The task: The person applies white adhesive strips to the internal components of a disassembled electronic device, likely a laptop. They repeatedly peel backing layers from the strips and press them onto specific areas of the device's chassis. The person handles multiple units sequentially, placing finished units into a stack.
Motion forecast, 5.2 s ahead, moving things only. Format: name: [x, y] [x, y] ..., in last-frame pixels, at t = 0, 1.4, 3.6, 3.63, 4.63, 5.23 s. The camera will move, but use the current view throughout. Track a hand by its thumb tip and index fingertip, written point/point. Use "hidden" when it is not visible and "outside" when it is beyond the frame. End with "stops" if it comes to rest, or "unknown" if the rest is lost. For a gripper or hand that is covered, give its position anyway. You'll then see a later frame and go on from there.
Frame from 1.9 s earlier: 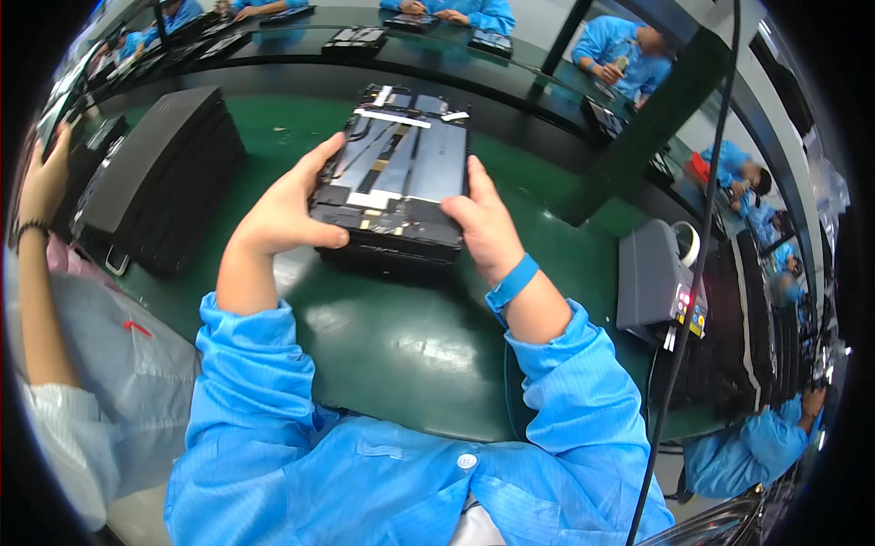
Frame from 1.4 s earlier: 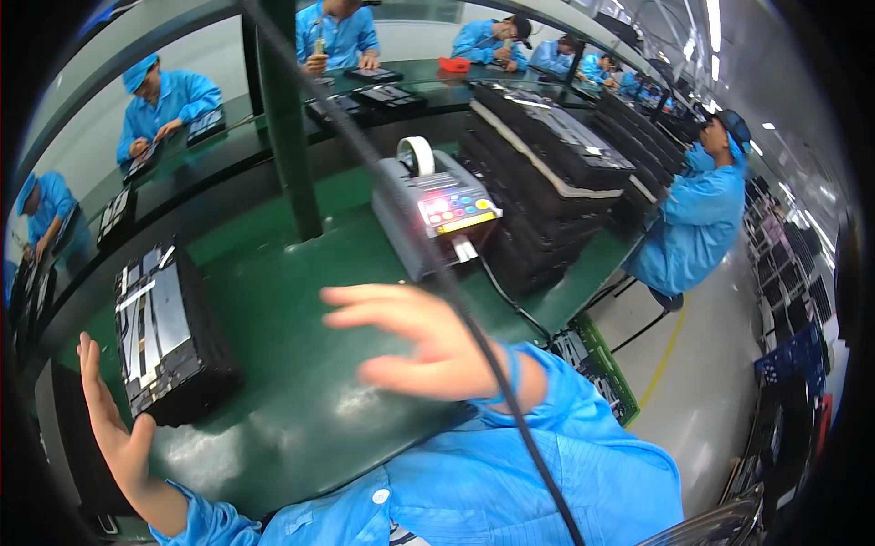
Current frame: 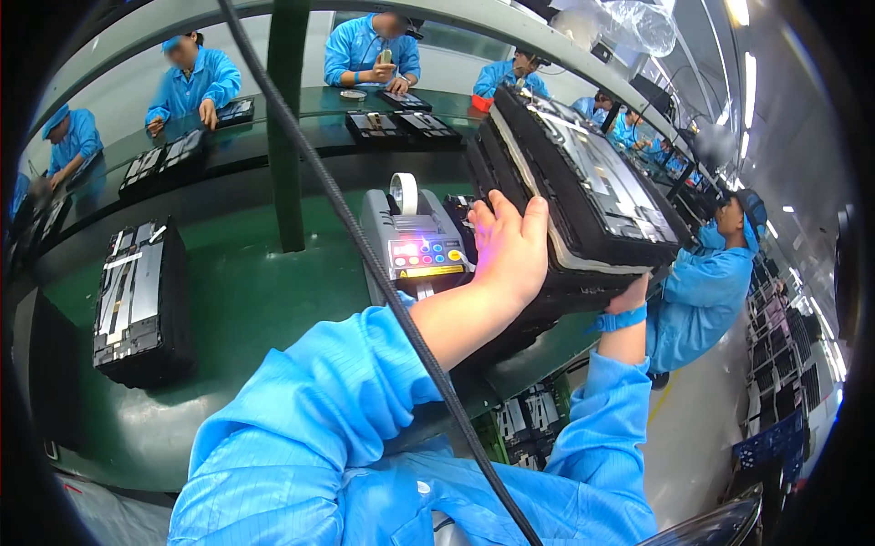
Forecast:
open tablet chassis with silver panel: [595, 171] [275, 360] [258, 365] stops
short white adhesive strip: hidden [409, 295] [264, 390] [261, 386] [198, 276] [216, 307]
short white adhesive strip: hidden [418, 293] [283, 388] [278, 383] [194, 260] [215, 303]
left hand: [535, 198]/[486, 196] [190, 287]/[213, 272] [248, 403]/[239, 379] [245, 402]/[236, 370] [210, 357]/[206, 323] [204, 344]/[212, 308]
right hand: [645, 235]/[616, 213] [376, 479]/[359, 365] [264, 383]/[254, 362] [264, 383]/[259, 364] [226, 291]/[216, 268] [224, 297]/[221, 286]

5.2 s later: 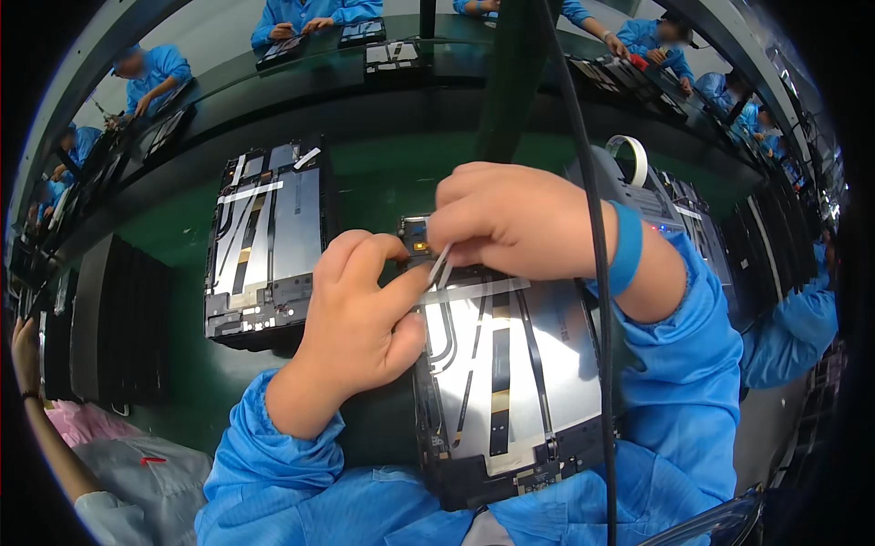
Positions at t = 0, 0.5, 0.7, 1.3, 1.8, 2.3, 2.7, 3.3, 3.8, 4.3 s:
short white adhesive strip: [444, 273] [430, 273] [444, 256] [436, 247] [438, 248] [430, 238] [430, 238] [430, 238] hidden hidden
short white adhesive strip: [437, 265] [435, 227] [437, 195] [433, 207] [435, 199] [438, 250] [496, 216] [558, 457] [621, 323] [578, 206]
left hand: [408, 316]/[427, 270] [406, 317]/[417, 278] [405, 318]/[419, 275] [405, 318]/[420, 273] [404, 314]/[420, 266] [401, 315]/[418, 270] [400, 311]/[422, 271] [522, 468]/[532, 443] [569, 321]/[580, 276] [528, 240]/[523, 234]
right hand: [450, 258]/[450, 243] [435, 252]/[436, 238] [435, 233]/[442, 240] [442, 231]/[465, 240] [465, 232]/[445, 207] [485, 322]/[439, 244] [511, 313]/[492, 229] [540, 454]/[550, 432] [626, 331]/[629, 329] [587, 236]/[583, 226]

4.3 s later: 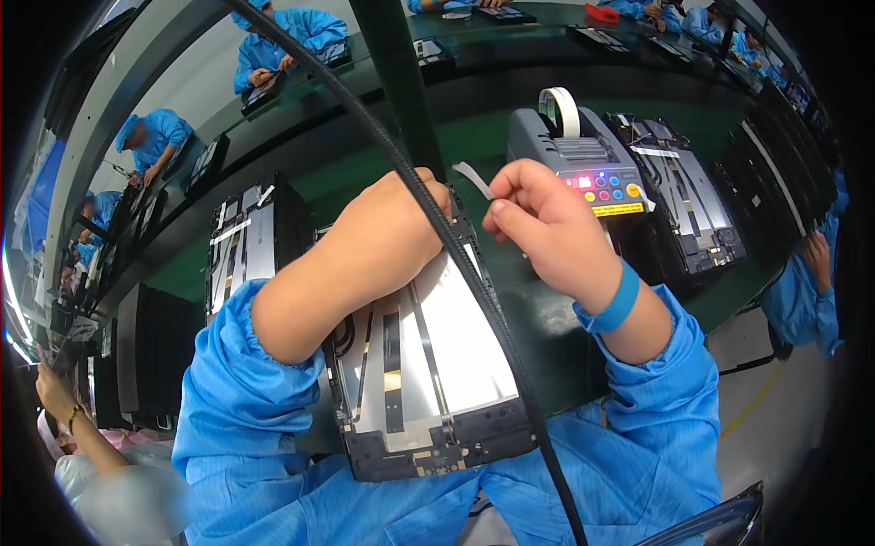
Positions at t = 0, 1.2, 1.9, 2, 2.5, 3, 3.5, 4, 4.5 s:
open tablet chassis with silver panel: [417, 334] [417, 334] [417, 334] [417, 334] [395, 347] [222, 249] [228, 261] stops
short white adhesive strip: hidden hidden hidden hidden [299, 275] [188, 205] hidden hidden hidden
short white adhesive strip: [473, 179] hidden hidden [448, 224] [423, 234] [247, 173] [252, 188] stops
left hand: [437, 225]/[433, 220] [399, 243]/[428, 226] [432, 235]/[422, 214] [424, 230]/[411, 197] [377, 501]/[314, 363] [149, 316]/[180, 252] [164, 350]/[162, 300] [351, 415]/[342, 360] [401, 410]/[388, 362]
right hand: [493, 207]/[488, 197] [453, 217]/[462, 213] [446, 214]/[468, 221] [448, 207]/[464, 216] [497, 408]/[504, 303] [257, 265]/[299, 205] [393, 208]/[389, 188] [612, 239]/[599, 258] [460, 359]/[464, 351]

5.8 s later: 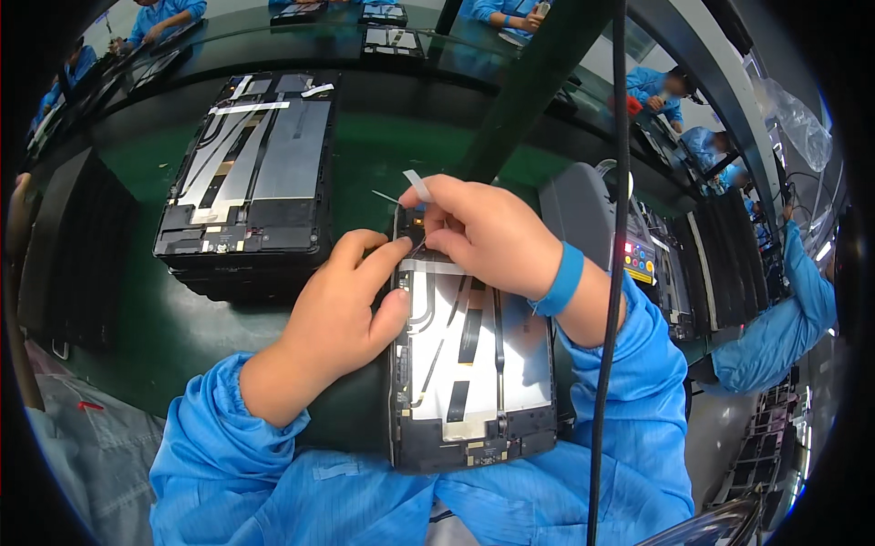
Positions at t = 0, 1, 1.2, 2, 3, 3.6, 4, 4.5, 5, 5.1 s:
short white adhesive strip: [387, 198] [417, 257] [415, 260] [419, 251] [431, 219] [436, 224] [436, 224] hidden hidden hidden
short white adhesive strip: [416, 184] [402, 230] [427, 152] [424, 197] [444, 168] [463, 260] [559, 419] [630, 311] [573, 211] [570, 212]
left hand: [399, 296]/[403, 247] [400, 295]/[413, 241] [400, 295]/[412, 241] [401, 295]/[412, 243] [400, 292]/[410, 241] [404, 308]/[402, 231] [497, 419]/[502, 400] [525, 263]/[534, 242] [515, 276]/[532, 255] [507, 272]/[519, 255]
right hand: [434, 239]/[409, 201] [431, 236]/[427, 227] [429, 223]/[431, 197] [428, 229]/[430, 232] [446, 215]/[451, 198] [461, 304]/[435, 260] [519, 401]/[530, 371] [590, 313]/[582, 309] [536, 243]/[545, 215] [532, 243]/[544, 216]

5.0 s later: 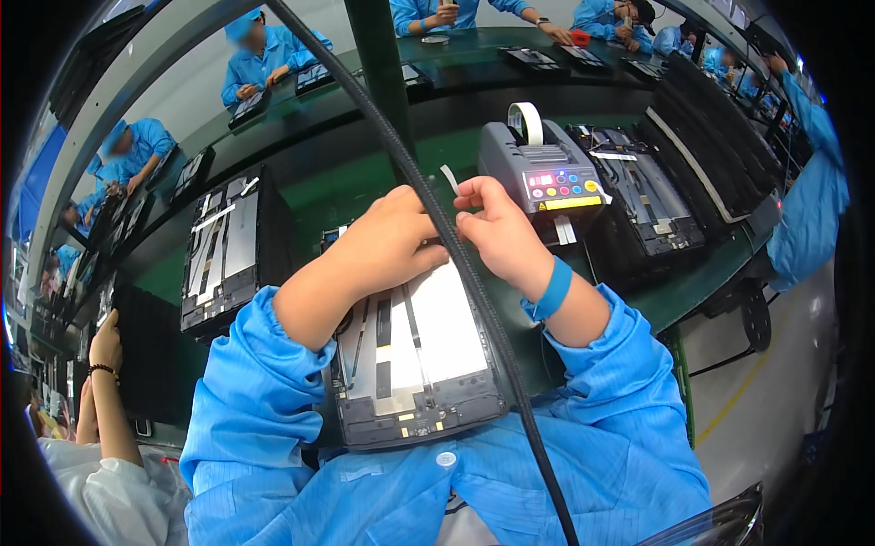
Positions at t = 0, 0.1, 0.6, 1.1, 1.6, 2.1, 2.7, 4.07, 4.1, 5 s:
open tablet chassis with silver panel: [407, 328] [407, 328] [407, 328] [407, 328] [407, 328] [407, 328] [407, 328] [206, 232] [211, 231] [217, 238]
short white adhesive strip: [450, 179] [453, 181] [432, 188] [420, 245] [422, 228] [433, 242] hidden [234, 155] [238, 156] [242, 168]
left hand: [438, 258]/[447, 234] [428, 258]/[434, 239] [415, 264]/[427, 240] [407, 253]/[413, 242] [417, 240]/[412, 232] [415, 237]/[418, 227] [410, 241]/[428, 239] [130, 284]/[169, 233] [135, 283]/[173, 234] [323, 540]/outside
right hand: [458, 221]/[460, 191] [458, 222]/[462, 192] [430, 231]/[437, 200] [436, 226]/[446, 229] [433, 214]/[443, 224] [436, 227]/[450, 234] [434, 234]/[447, 231] [231, 233]/[244, 201] [235, 234]/[247, 203] [556, 276]/[547, 276]

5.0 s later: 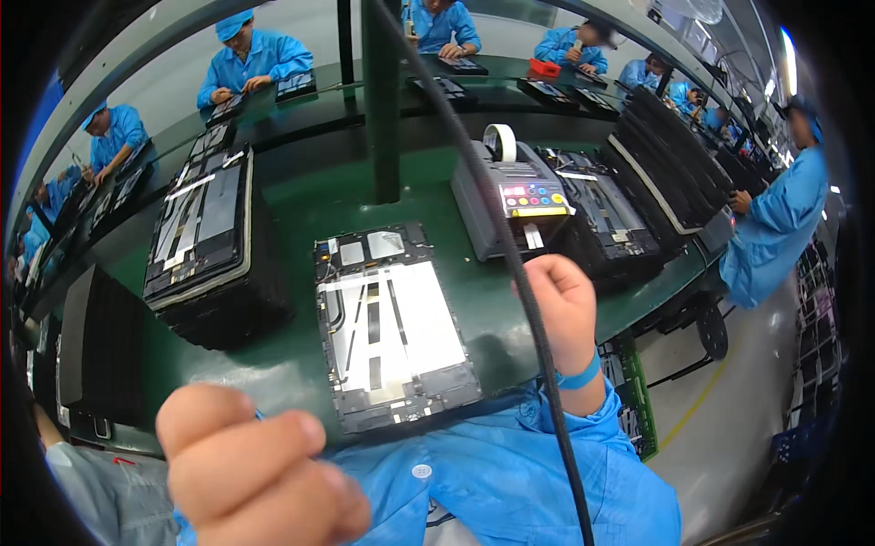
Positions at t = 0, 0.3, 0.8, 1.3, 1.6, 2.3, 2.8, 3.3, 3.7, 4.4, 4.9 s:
short white adhesive strip: [529, 238] [527, 239] [480, 277] [395, 343] [393, 272] [323, 239] [350, 263] [348, 274] [354, 266] [344, 252] [344, 245]
short white adhesive strip: [537, 236] [535, 238] [487, 274] [397, 337] [396, 250] [320, 223] [343, 247] [340, 244] [346, 240] [342, 218] hidden
left hand: [366, 497]/outside [348, 376]/[372, 349] [417, 373]/[396, 339] [381, 367]/[377, 349] [332, 309]/[324, 280] [334, 313]/[330, 286] [336, 308]/[338, 276] [337, 309]/[338, 279] [337, 308]/[339, 278] [330, 307]/[336, 275] [327, 306]/[339, 271]
right hand: [531, 273]/[523, 273] [538, 235]/[527, 252] [419, 363]/[422, 356] [403, 354]/[401, 334] [402, 292]/[396, 268] [346, 258]/[336, 237] [354, 254]/[350, 249] [349, 267]/[348, 255] [350, 256]/[363, 260] [365, 242]/[346, 232] [373, 299]/[349, 265]

